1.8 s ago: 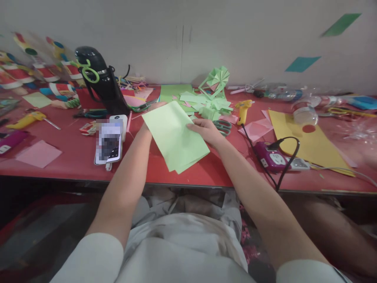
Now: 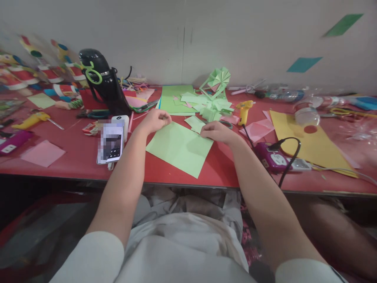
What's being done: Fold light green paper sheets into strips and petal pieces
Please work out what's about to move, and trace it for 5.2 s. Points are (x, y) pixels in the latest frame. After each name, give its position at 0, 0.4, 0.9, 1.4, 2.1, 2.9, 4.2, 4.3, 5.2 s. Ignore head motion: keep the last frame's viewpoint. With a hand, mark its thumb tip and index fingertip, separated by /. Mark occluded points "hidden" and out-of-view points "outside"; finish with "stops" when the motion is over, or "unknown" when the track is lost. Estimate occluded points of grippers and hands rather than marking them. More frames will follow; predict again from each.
light green paper sheet: (180, 148) (174, 137) (178, 134) (180, 142) (182, 141) (185, 140) (192, 133) (192, 133) (186, 143)
left hand: (171, 122)/(171, 123) (161, 116)/(161, 117) (162, 114)/(162, 115) (185, 121)/(186, 121) (181, 122)/(182, 122) (179, 123)/(180, 123) unknown
right hand: (201, 136)/(204, 139) (208, 128)/(210, 132) (202, 121)/(202, 119) (194, 124)/(191, 124) (194, 122)/(189, 123) (198, 119)/(194, 120) (210, 114)/(206, 114) (211, 113)/(208, 113) (199, 128)/(196, 129)

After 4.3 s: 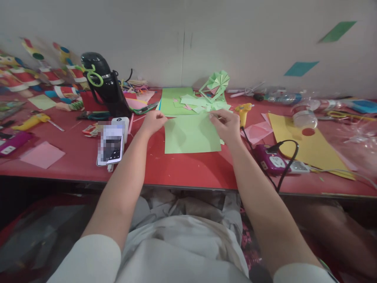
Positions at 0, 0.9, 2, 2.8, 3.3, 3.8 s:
light green paper sheet: (192, 134) (186, 144) (188, 158) (179, 141) (176, 136) (180, 120)
right hand: (211, 115)/(207, 115) (199, 130)/(196, 131) (192, 132)/(193, 136) (201, 137)/(205, 140) (206, 133)/(209, 137) (199, 120)/(200, 127)

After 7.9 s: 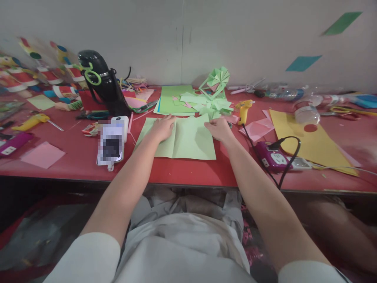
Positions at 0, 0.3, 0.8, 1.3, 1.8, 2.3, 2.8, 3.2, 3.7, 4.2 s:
light green paper sheet: (180, 138) (179, 138) (179, 137) (180, 135) (180, 132) (180, 131) (180, 131) (181, 130) (183, 128) (185, 127)

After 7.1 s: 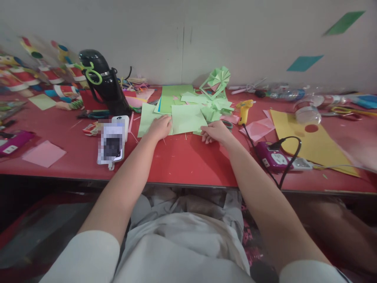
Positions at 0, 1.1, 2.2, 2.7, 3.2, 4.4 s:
light green paper sheet: (188, 119) (191, 100) (189, 100) (186, 122) (190, 128) (191, 115)
left hand: (170, 122)/(173, 119) (170, 119)/(172, 114) (171, 114)/(174, 109) (180, 115)/(178, 111) (177, 113)/(177, 113) (174, 101)/(175, 102)
right hand: (200, 129)/(201, 134) (207, 119)/(207, 116) (207, 118)/(211, 118) (199, 122)/(200, 122) unknown

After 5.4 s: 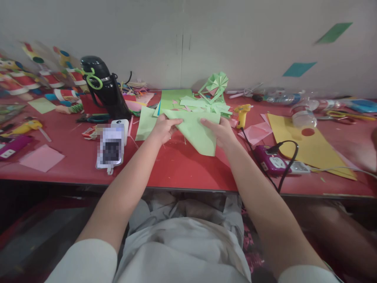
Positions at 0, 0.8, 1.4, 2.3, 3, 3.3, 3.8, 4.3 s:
light green paper sheet: (196, 130) (195, 137) (197, 137) (199, 123) (201, 128) (201, 127) (200, 128) (199, 129)
left hand: (184, 120)/(179, 109) (186, 121)/(179, 115) (176, 119)/(172, 113) (171, 103)/(166, 97) (171, 103)/(166, 98) (169, 101)/(165, 98) (169, 99)/(164, 98) (167, 97)/(162, 98)
right hand: (200, 119)/(202, 117) (198, 122)/(200, 119) (197, 125)/(199, 121) (209, 114)/(209, 112) stops

